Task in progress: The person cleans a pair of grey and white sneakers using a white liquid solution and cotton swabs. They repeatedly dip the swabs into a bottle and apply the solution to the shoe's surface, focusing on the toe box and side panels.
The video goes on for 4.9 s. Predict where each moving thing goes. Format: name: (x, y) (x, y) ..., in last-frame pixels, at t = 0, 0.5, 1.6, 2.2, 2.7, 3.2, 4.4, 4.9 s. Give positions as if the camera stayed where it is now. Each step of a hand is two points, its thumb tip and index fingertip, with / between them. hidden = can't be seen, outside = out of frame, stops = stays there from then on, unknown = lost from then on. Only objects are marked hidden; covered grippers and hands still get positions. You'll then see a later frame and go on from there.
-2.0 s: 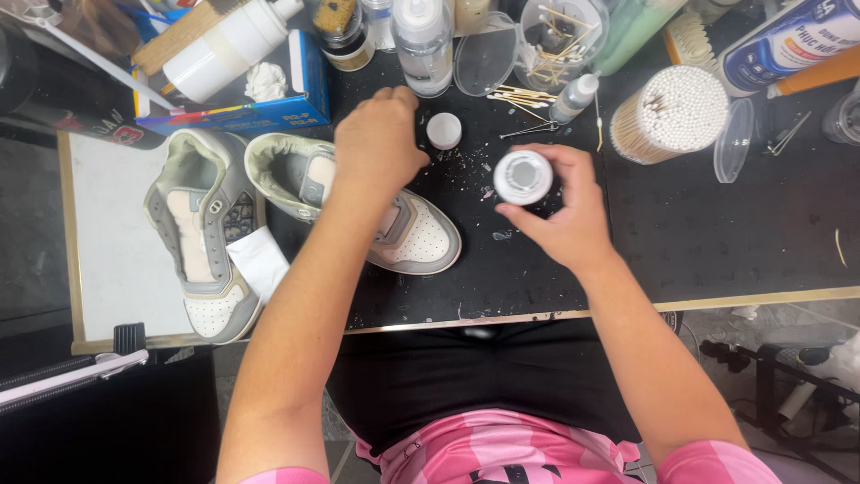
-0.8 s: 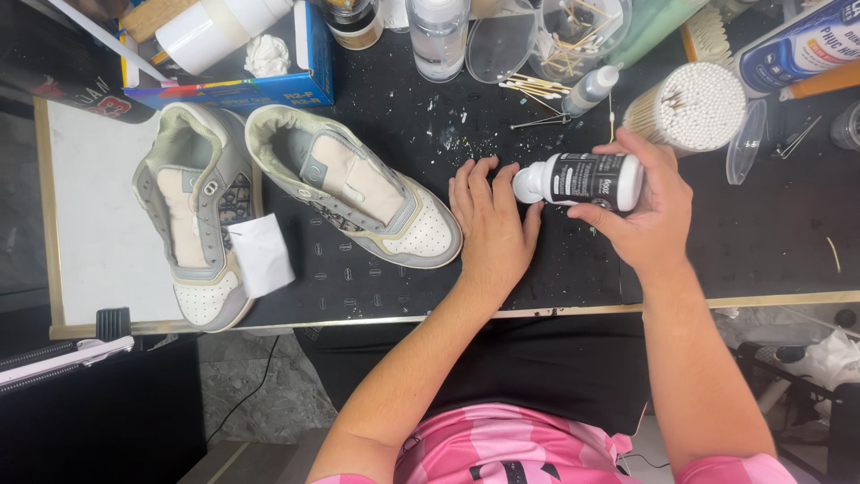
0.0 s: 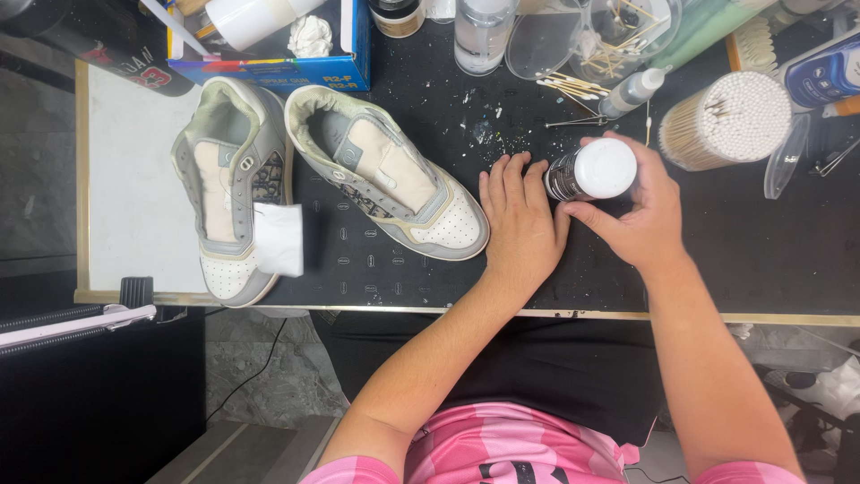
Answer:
white bottle with black label: (591, 171) (590, 167) (501, 114) (509, 106) stops
left hand: (564, 207)/(538, 160) (538, 279)/(543, 256) (399, 213)/(383, 210) (398, 211)/(383, 208) (398, 211)/(380, 207) (398, 211)/(380, 205) (520, 257)/(522, 253) (552, 278)/(555, 267)
right hand: (566, 209)/(609, 136) (556, 204)/(600, 144) (488, 173)/(534, 89) (545, 219)/(598, 120) (552, 230)/(604, 162) (591, 227)/(647, 161) (617, 275)/(661, 208) (673, 274)/(734, 241)

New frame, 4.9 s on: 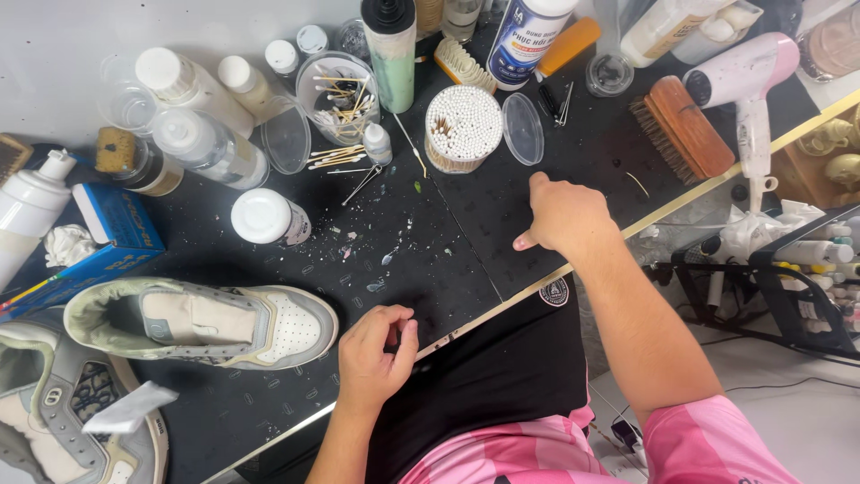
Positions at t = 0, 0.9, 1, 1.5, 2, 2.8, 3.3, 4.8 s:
white wipe cloth: hidden hidden hidden hidden hidden (448, 203) (461, 206) (448, 255)
left hand: (413, 320)/(407, 312) (418, 316)/(414, 316) (421, 317)/(417, 315) (418, 320)/(415, 314) (416, 316)/(413, 310) (399, 326)/(395, 324) (402, 329)/(396, 326) (450, 308)/(413, 276)
right hand: (517, 252)/(546, 199) (725, 47)/(725, 47) (742, 40)/(751, 34) (782, 12)/(767, 12) outside (399, 243)/(402, 205) (422, 228)/(400, 220) (438, 285)/(465, 243)

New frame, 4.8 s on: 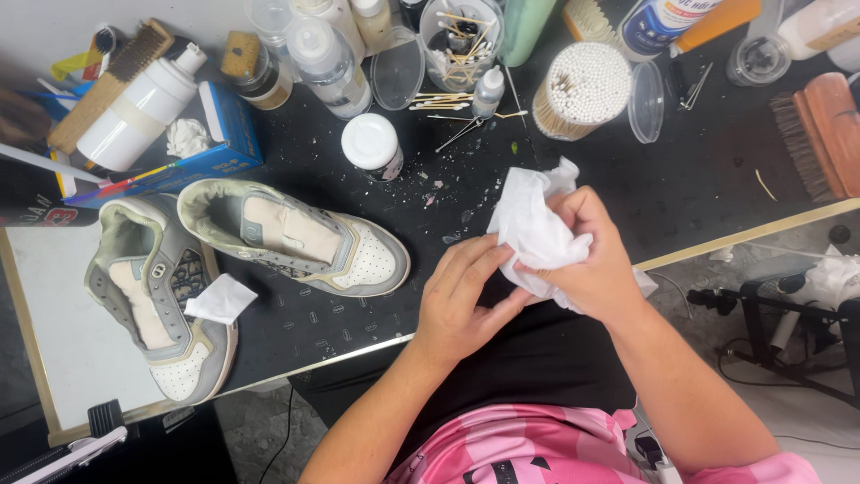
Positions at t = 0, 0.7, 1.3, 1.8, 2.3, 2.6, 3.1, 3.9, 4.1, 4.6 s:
white bottle with black label: (372, 147) (372, 147) (372, 147) (372, 147) (372, 147) (372, 147) (418, 141) (523, 138) (543, 132) (555, 129)
small white cap: hidden hidden hidden hidden hidden hidden (385, 192) (454, 209) (470, 212) (479, 195)
white wipe cloth: (540, 234) (624, 211) hidden hidden hidden hidden hidden hidden hidden hidden
left hand: (530, 288)/(505, 247) (618, 252)/(619, 239) (514, 271)/(518, 257) (494, 293)/(487, 253) (494, 322)/(475, 265) (477, 333)/(478, 304) (421, 231)/(350, 186) (472, 248)/(465, 209) (484, 234)/(464, 194) (487, 215)/(469, 163)
right hand: (520, 263)/(559, 226) (619, 245)/(623, 226) outside unknown

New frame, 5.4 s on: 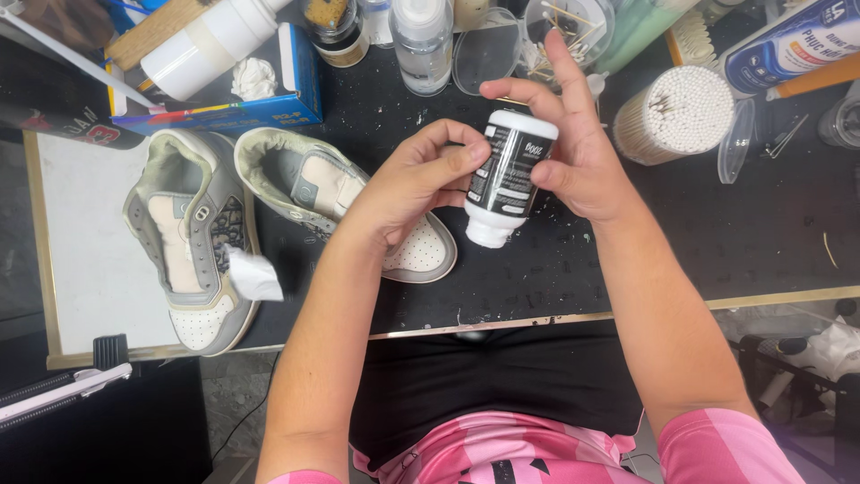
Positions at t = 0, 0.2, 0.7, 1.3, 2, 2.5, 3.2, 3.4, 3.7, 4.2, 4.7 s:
white bottle with black label: (508, 176) (495, 180) (447, 128) (439, 117) (489, 141) (469, 125) (428, 112) (420, 117) (419, 115) stops
wooden cotton swab: hidden hidden hidden hidden hidden (680, 96) (521, 155) (503, 149) (491, 141) (496, 148) (497, 157)
left hand: (480, 143)/(483, 145) (472, 157)/(479, 131) (400, 93)/(448, 106) (396, 87)/(430, 91) (489, 122)/(473, 98) (434, 93)/(457, 105) (397, 90)/(387, 77) (387, 93)/(380, 80) (385, 95)/(377, 81) (379, 95)/(378, 82) (375, 98)/(375, 85)
right hand: (541, 171)/(555, 38) (530, 169)/(546, 37) (696, 116)/(702, 92) (695, 128)/(699, 121) (697, 142)/(691, 125) (693, 114)/(695, 108) (547, 168)/(559, 164) (516, 153)/(524, 150) (502, 149)/(508, 144) (517, 159)/(526, 158) (522, 165)/(532, 163)

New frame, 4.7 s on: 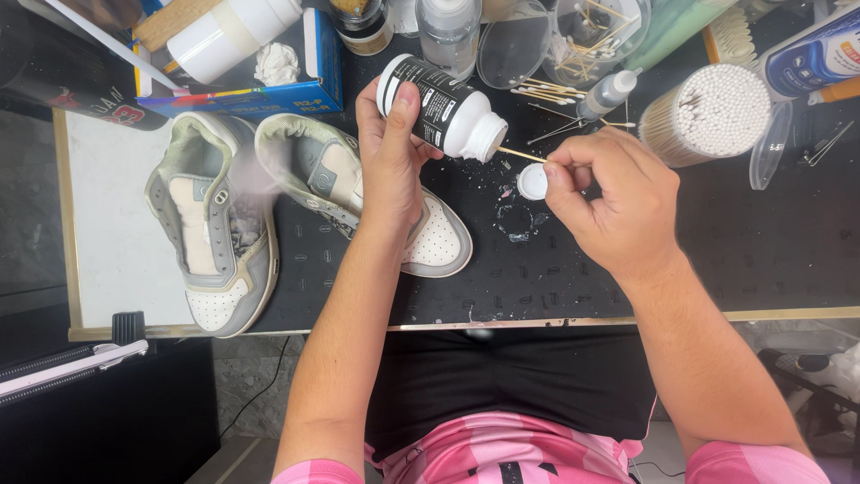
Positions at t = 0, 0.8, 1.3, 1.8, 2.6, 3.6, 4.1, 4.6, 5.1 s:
white bottle with black label: (439, 109) (415, 124) (314, 263) (299, 267) (272, 261) (284, 262) stops
wooden cotton swab: (524, 155) (542, 165) (475, 248) (442, 257) (413, 257) (408, 261) stops
left hand: (403, 89)/(401, 77) (362, 113)/(381, 90) (263, 277)/(292, 221) (266, 304)/(285, 244) (288, 300)/(268, 244) (304, 294)/(273, 246) stops
right hand: (550, 164)/(561, 162) (590, 167)/(584, 171) (499, 243)/(501, 238) (472, 253)/(467, 244) (438, 249)/(435, 243) (435, 253)/(425, 245) stops

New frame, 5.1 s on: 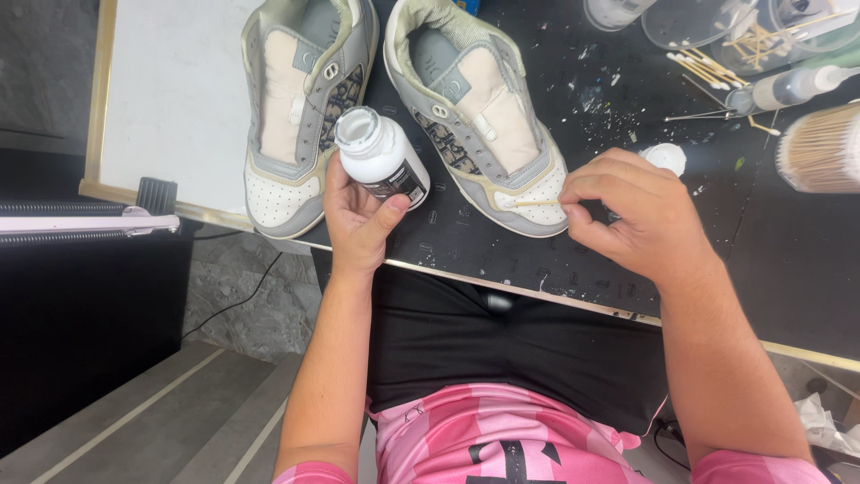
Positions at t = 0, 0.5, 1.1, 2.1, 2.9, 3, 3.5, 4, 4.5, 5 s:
white bottle with black label: (383, 160) (384, 157) (387, 158) (389, 158) (502, 188) (518, 181) (538, 160) (543, 152) (552, 150) (552, 146)
wooden cotton swab: (536, 203) (532, 206) (535, 204) (529, 201) (625, 225) (635, 223) (667, 192) (665, 183) (651, 182) (623, 185)
left hand: (402, 199)/(363, 134) (404, 200)/(368, 134) (406, 200)/(370, 134) (409, 199)/(372, 133) (483, 209)/(483, 152) (486, 201)/(496, 143) (506, 188)/(536, 120) (502, 181)/(542, 121) (502, 160)/(551, 128) (517, 138)/(557, 127)
right hand: (569, 206)/(566, 196) (566, 207)/(563, 201) (568, 207)/(566, 199) (560, 203)/(561, 199) (670, 223)/(697, 224) (674, 221)/(704, 225) (701, 204)/(729, 205) (697, 190)/(726, 194) (678, 192)/(698, 190) (660, 193)/(657, 184)

